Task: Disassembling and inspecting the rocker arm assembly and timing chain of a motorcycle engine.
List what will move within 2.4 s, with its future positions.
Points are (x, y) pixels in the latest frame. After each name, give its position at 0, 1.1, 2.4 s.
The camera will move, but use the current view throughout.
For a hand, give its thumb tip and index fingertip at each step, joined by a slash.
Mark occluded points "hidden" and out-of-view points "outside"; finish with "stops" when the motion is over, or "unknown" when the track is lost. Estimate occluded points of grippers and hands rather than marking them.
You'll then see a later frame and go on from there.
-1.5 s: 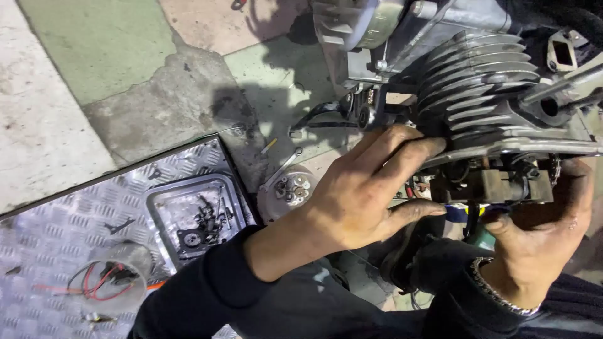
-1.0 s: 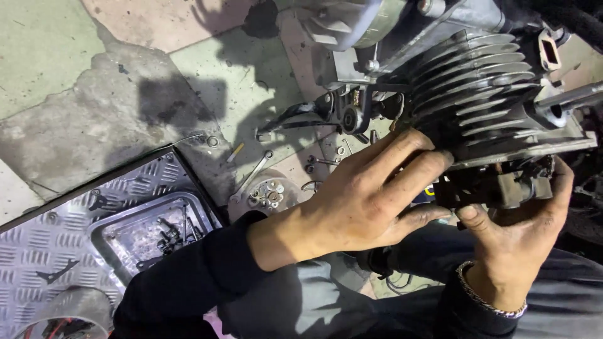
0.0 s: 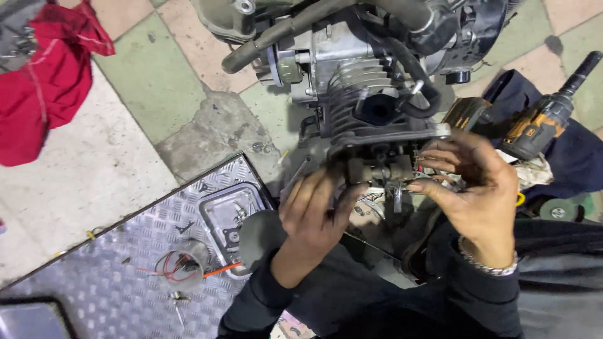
left hand: (366, 188)/(333, 175) (367, 187)/(359, 170) (370, 187)/(360, 176)
right hand: (410, 190)/(446, 133) (418, 186)/(436, 160) (425, 187)/(438, 161)

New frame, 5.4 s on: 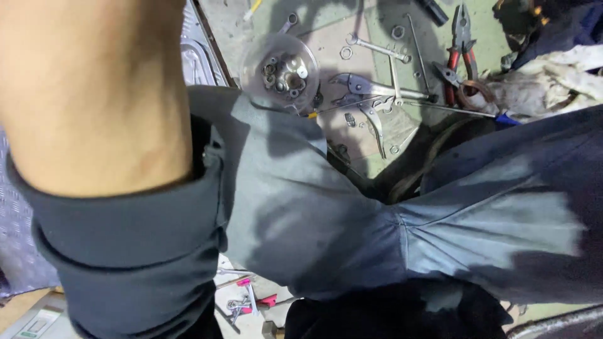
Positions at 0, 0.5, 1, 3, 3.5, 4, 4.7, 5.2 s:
metal rocker arm assembly: hidden hidden outside (541, 60) (540, 63) (544, 54) (549, 30) outside

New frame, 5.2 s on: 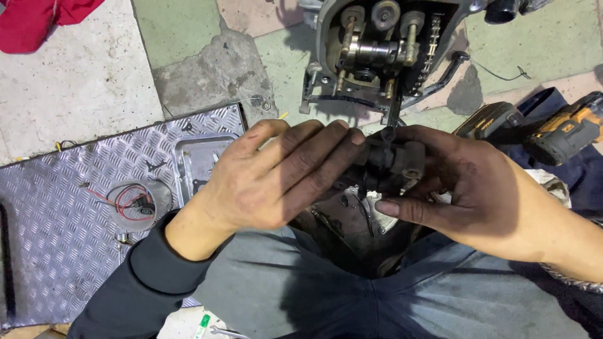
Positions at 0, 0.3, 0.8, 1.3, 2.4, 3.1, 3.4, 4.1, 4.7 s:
metal rocker arm assembly: (379, 165) (377, 160) (378, 171) (360, 171) (370, 175) (368, 173) (373, 163) (374, 110) (374, 84)
left hand: (331, 168)/(357, 137) (355, 220)/(356, 135) (345, 68)/(335, 41) (346, 72)/(342, 48) (350, 66)/(345, 47) (351, 65)/(341, 37) (345, 71)/(338, 47) (342, 146)/(337, 89) (343, 122)/(342, 48)
right hand: (382, 210)/(370, 166) (391, 198)/(383, 175) (396, 201)/(385, 168) (383, 193)/(375, 150) (387, 207)/(375, 169) (384, 203)/(368, 163) (384, 196)/(374, 166) (417, 157)/(466, 65) (380, 122)/(421, 49)

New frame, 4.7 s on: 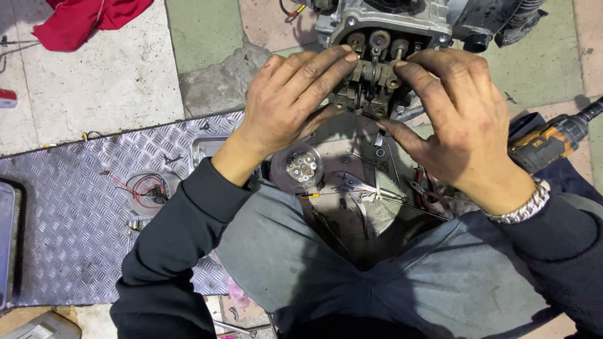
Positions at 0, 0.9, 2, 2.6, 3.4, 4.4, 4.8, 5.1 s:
metal rocker arm assembly: (370, 85) (365, 80) (362, 75) (366, 73) (363, 77) (372, 72) (372, 70) (377, 68)
left hand: (346, 112)/(348, 58) (338, 97)/(348, 52) (336, 102)/(338, 73) (335, 101)/(338, 76) (335, 107)/(337, 71) (365, 71)/(337, 46) (356, 70)/(347, 50) (370, 72)/(358, 49)
right hand: (374, 115)/(404, 62) (366, 109)/(393, 58) (359, 106)/(394, 58) (367, 113)/(395, 61) (360, 109)/(393, 58) (380, 110)/(436, 32) (390, 111)/(412, 73) (401, 91)/(416, 73)

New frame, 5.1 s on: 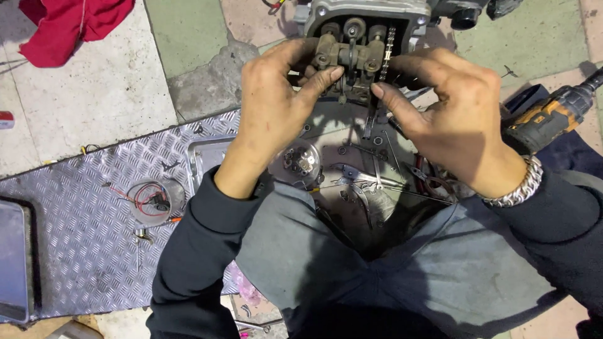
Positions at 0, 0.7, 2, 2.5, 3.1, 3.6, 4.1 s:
metal rocker arm assembly: (349, 63) (348, 62) (350, 63) (351, 63) (357, 64) stops
left hand: (341, 69)/(327, 45) (328, 75)/(320, 49) (332, 75)/(319, 68) (335, 75)/(319, 65) (320, 78)/(315, 61) stops
right hand: (376, 85)/(390, 64) (375, 92)/(403, 45) (390, 86)/(394, 86) (377, 94)/(397, 82) (382, 84)/(409, 76) (387, 86)/(413, 78) (388, 88)/(419, 79)

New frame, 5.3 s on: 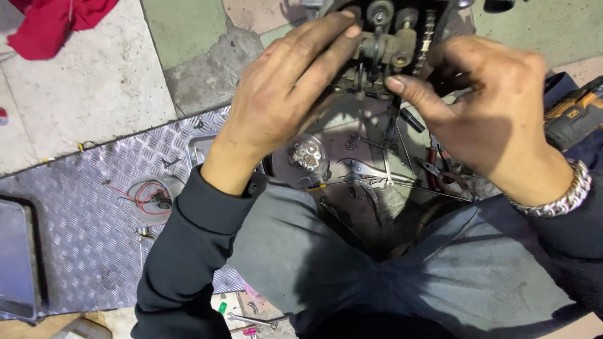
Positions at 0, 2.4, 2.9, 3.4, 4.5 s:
metal rocker arm assembly: (377, 57) hidden hidden (389, 84) (408, 86)
left hand: (343, 75)/(353, 31) (426, 142)/(397, 124) (392, 114)/(383, 98) (368, 107)/(372, 101) (390, 106)/(380, 99)

